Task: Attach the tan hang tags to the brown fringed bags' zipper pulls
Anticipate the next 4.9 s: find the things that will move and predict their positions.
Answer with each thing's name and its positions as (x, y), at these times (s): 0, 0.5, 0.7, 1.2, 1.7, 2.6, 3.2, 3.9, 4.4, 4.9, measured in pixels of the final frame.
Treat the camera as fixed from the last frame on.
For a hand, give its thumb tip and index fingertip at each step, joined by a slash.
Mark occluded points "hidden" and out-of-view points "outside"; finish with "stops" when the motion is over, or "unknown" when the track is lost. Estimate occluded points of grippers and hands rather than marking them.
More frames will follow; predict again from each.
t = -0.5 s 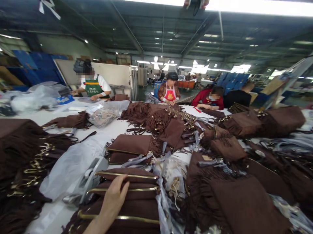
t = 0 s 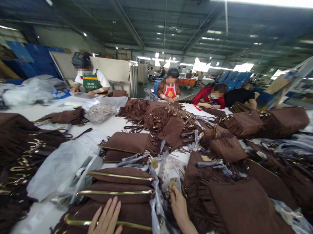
tan hang tag with white string: hidden hidden (173, 189) (180, 226) outside outside outside (179, 233) (190, 232) (180, 227)
left hand: (117, 222)/(122, 204) (118, 222)/(123, 203) (119, 222)/(123, 203) outside outside (168, 221)/(166, 228) (175, 219)/(173, 227) (180, 196)/(180, 201) (190, 220)/(192, 223) (188, 225)/(182, 228)
right hand: (171, 192)/(169, 190) (173, 182)/(172, 188) (176, 191)/(179, 199) (186, 225)/(191, 231) outside outside (179, 223)/(175, 224) (198, 190)/(192, 196) (193, 201)/(188, 207) (188, 210)/(183, 217)

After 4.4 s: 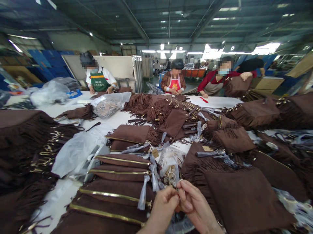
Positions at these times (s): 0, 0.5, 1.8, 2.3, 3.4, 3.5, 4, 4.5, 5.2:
tan hang tag with white string: (178, 206) (169, 202) hidden hidden hidden hidden hidden hidden hidden
left hand: (180, 197)/(182, 200) (176, 201)/(172, 203) (150, 170)/(150, 166) (150, 171)/(152, 166) (150, 167)/(153, 169) (150, 167)/(153, 169) (151, 167)/(153, 167) (152, 164)/(153, 168) (149, 165)/(151, 168)
right hand: (183, 181)/(178, 186) (177, 188)/(173, 194) (164, 178)/(160, 184) (159, 171)/(156, 178) (155, 172)/(153, 179) (155, 172)/(153, 179) (155, 169)/(153, 175) stops

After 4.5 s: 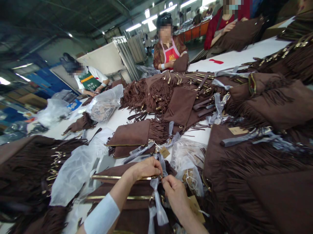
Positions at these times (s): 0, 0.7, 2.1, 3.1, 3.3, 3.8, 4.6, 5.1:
tan hang tag with white string: hidden hidden (189, 193) (190, 191) (189, 191) (188, 191) (173, 191) (176, 187)
tan hang tag with white string: (196, 209) (195, 210) (194, 201) (195, 202) (195, 202) (194, 202) hidden hidden
left hand: (159, 174)/(162, 178) (157, 175)/(159, 179) (161, 163)/(160, 165) (163, 171)/(163, 171) (161, 171)/(161, 170) (161, 171)/(161, 171) (161, 170)/(160, 169) (163, 170)/(158, 169)
right hand: (164, 180)/(164, 189) (163, 180)/(162, 189) (163, 171)/(161, 175) (165, 171)/(163, 176) (166, 170)/(164, 175) (164, 172)/(162, 176) (173, 191)/(169, 185) (178, 188)/(172, 181)

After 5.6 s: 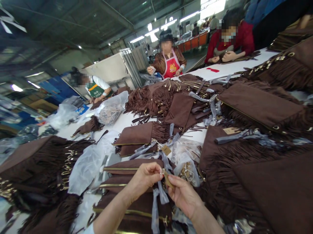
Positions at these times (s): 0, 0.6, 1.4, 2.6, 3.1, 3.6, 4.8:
tan hang tag with white string: (168, 181) (162, 171) (161, 173) (142, 178) (163, 148) (166, 150) (166, 150)
tan hang tag with white string: hidden (191, 195) (193, 201) hidden hidden hidden hidden
brown fringed bag with gold zipper: (133, 167) (133, 167) (133, 167) (133, 165) (125, 124) (138, 133) (138, 134)
left hand: (166, 175)/(161, 177) (165, 180)/(163, 185) (159, 171)/(159, 166) (129, 161)/(136, 160) (119, 130)/(126, 122) (135, 146)/(138, 138) (181, 200)/(188, 207)
right hand: (166, 177)/(169, 176) (164, 175)/(165, 174) (163, 178)/(159, 177) unknown

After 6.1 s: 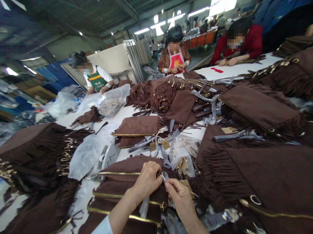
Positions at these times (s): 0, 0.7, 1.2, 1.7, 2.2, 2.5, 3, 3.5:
left hand: (159, 175)/(161, 175) (159, 176)/(160, 175) (157, 177)/(160, 176) (158, 176)/(160, 176) (161, 170)/(161, 175) (161, 168)/(162, 171) (160, 162)/(159, 164) (164, 172)/(165, 158)
right hand: (166, 183)/(163, 189) (168, 183)/(165, 189) (167, 181)/(164, 187) (168, 180)/(164, 186) (167, 177)/(164, 182) (166, 177)/(163, 178) (161, 169)/(160, 171) (165, 169)/(167, 168)

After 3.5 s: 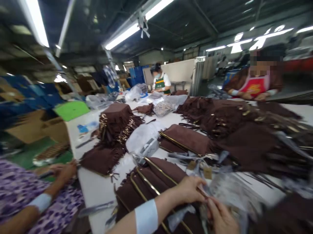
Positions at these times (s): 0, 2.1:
left hand: (208, 204)/(211, 188) (211, 204)/(212, 202)
right hand: (209, 202)/(207, 201) (215, 207)/(213, 206)

